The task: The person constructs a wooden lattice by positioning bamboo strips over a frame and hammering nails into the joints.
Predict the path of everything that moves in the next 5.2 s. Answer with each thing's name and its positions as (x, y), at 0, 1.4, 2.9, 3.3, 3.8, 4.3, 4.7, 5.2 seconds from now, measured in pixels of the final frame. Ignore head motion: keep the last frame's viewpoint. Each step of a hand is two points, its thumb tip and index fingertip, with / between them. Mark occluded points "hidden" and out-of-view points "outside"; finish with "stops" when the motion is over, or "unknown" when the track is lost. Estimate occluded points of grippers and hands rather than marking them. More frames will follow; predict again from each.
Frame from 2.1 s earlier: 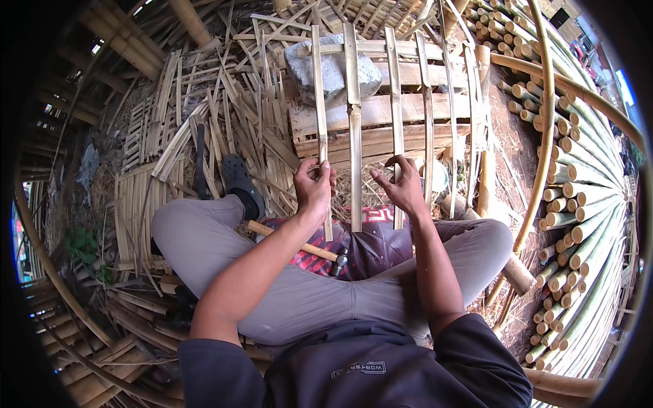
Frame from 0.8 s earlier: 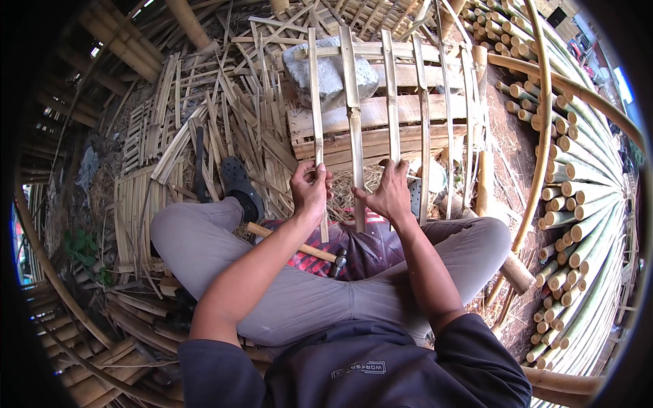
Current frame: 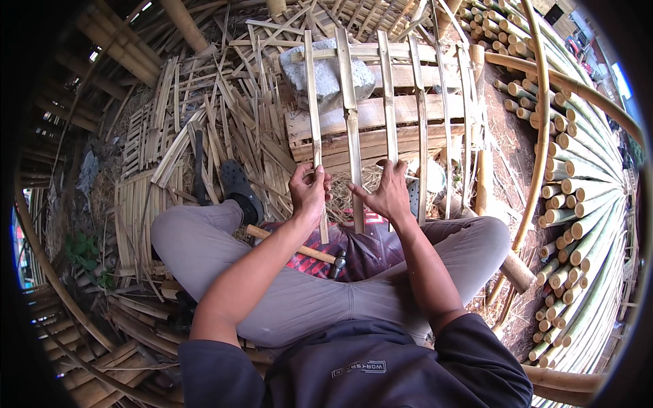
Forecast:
right hand: (354, 187)/(387, 163) (356, 184)/(384, 162) (384, 167)/(400, 154) (382, 164)/(400, 153) (383, 165)/(399, 155) stops

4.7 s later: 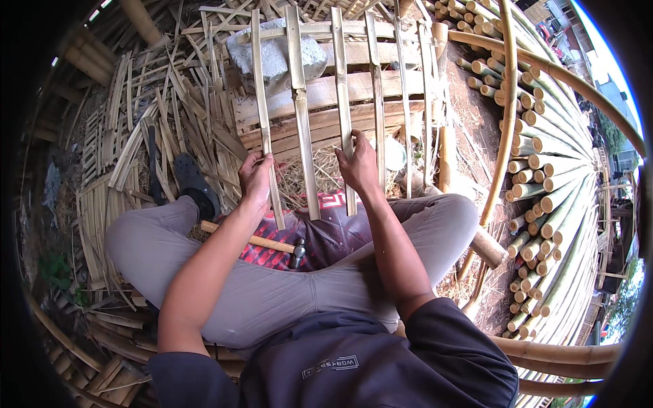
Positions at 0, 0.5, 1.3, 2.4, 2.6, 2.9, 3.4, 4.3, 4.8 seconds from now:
bamboo lattice panel: (365, 92) (365, 90) (366, 91) (384, 79) (387, 76) (387, 80) (386, 82) (377, 86) (375, 84)
left hand: (269, 153)/(269, 156) (269, 154)/(270, 156) (271, 153)/(271, 156) (282, 149)/(279, 151) (280, 148)/(278, 150) (276, 147)/(275, 153) (273, 145)/(274, 150) (268, 148)/(271, 156) (267, 150)/(271, 156)
right hand: (339, 151)/(354, 133) (341, 150)/(353, 134) (342, 148)/(354, 135) (369, 131)/(380, 116) (370, 127)/(381, 112) (367, 128)/(380, 112) (365, 128)/(379, 114) (357, 139)/(373, 122) (362, 133)/(376, 122)

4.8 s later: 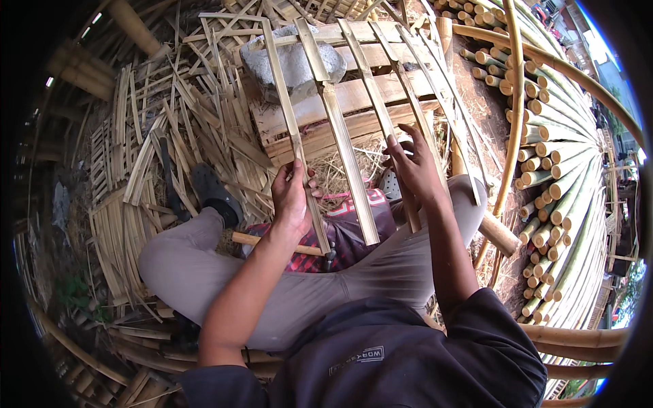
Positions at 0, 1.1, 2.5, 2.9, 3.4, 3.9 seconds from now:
ball-peen hammer with wooden handle: (296, 248) (296, 248) (330, 278) (380, 254) (397, 60) (362, 29)
single narrow bamboo strip: (290, 120) (289, 133) (185, 80) (228, 37) (248, 39) (251, 39)
bamboo lattice panel: (400, 94) (401, 99) (401, 99) (395, 87) (397, 87) (397, 79)
left hand: (297, 160)/(302, 166) (299, 158)/(301, 164) (203, 80)/(201, 91) (260, 32)/(236, 50) (271, 39)/(252, 50) (269, 44)/(251, 52)
right hand: (390, 141)/(400, 128) (345, 267)/(349, 258) (335, 297)/(326, 283) (408, 289)/(379, 257) (417, 84)/(414, 73) (359, 38)/(366, 35)

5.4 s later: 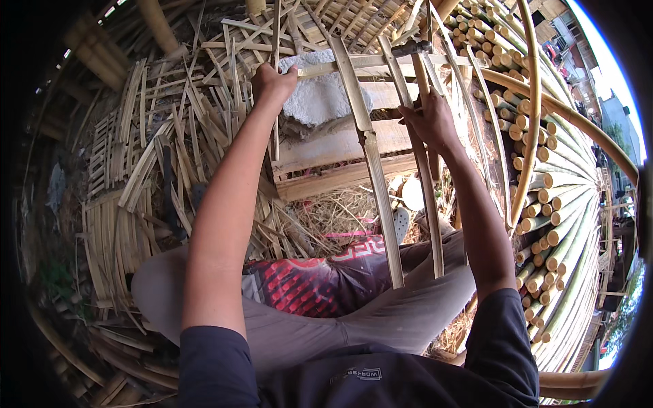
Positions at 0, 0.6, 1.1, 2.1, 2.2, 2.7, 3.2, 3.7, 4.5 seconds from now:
ball-peen hammer with wooden handle: (422, 82) (425, 78) (372, 71) (371, 78) (373, 73) (370, 77) (370, 76) (370, 80) (374, 148)
single narrow bamboo strip: (276, 63) (277, 64) (275, 65) (275, 66) (277, 63) (274, 68) (278, 70) (276, 69) (312, 112)
bamboo lattice panel: (428, 114) (428, 116) (422, 116) (424, 118) (428, 118) (426, 119) (428, 121) (427, 121) (430, 133)
left hand: (296, 69)/(277, 76) (296, 71)/(275, 79) (295, 71)/(277, 79) (297, 76)/(272, 75) (297, 75)/(272, 74) (299, 74)/(267, 81) (298, 73)/(269, 79) (301, 73)/(270, 81) (318, 124)/(319, 132)
right hand: (401, 109)/(421, 105) (415, 90)/(426, 99) (380, 75)/(383, 79) (379, 86)/(385, 89) (379, 87)/(384, 87) (376, 89)/(379, 92) (376, 86)/(378, 89) (374, 94)/(379, 97) (366, 181)/(384, 164)

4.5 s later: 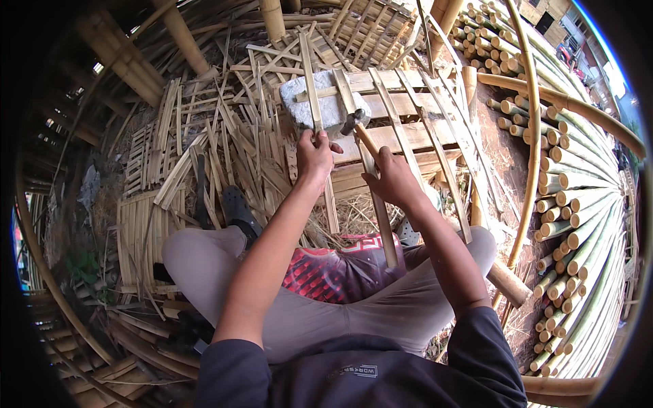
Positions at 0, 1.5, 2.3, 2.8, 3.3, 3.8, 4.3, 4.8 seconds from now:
ball-peen hammer with wooden handle: (371, 148) (388, 161) (366, 196) (365, 199) stops
single narrow bamboo strip: (317, 120) (334, 166) (334, 163) (334, 159) stops
left hand: (322, 129)/(325, 136) (344, 186)/(351, 184) (342, 183)/(350, 188) (335, 181)/(341, 179) (268, 141)/(263, 141) (293, 152)/(287, 149) (288, 146)/(285, 146) (281, 139)/(278, 139)
right hand: (366, 176)/(381, 161) (378, 177)/(395, 173) (363, 227)/(368, 202) (354, 231)/(363, 214) (350, 233)/(360, 213) stops

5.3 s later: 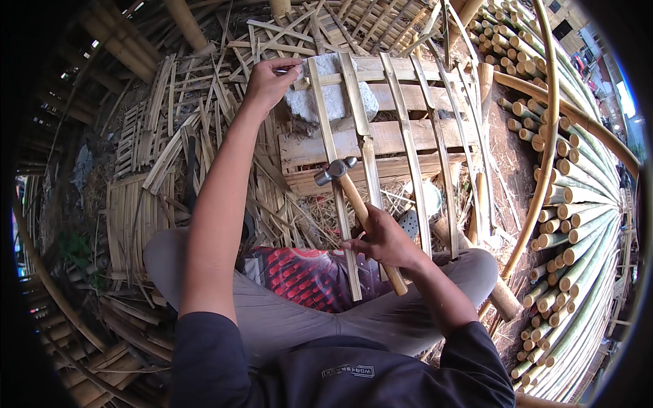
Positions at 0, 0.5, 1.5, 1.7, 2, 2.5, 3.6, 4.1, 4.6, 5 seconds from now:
small metal nail: (283, 70) (304, 59) (314, 71) stops
left hand: (296, 70)/(299, 65) (306, 59)/(303, 57) (317, 72)/(310, 70) stops
right hand: (345, 247)/(357, 220) (342, 249)/(357, 223) (344, 249)/(357, 226) (343, 249)/(358, 226) (344, 249)/(357, 225) (343, 248)/(358, 226) (342, 242)/(360, 228) (344, 239)/(362, 230) (344, 240)/(363, 233) (351, 235)/(367, 228)

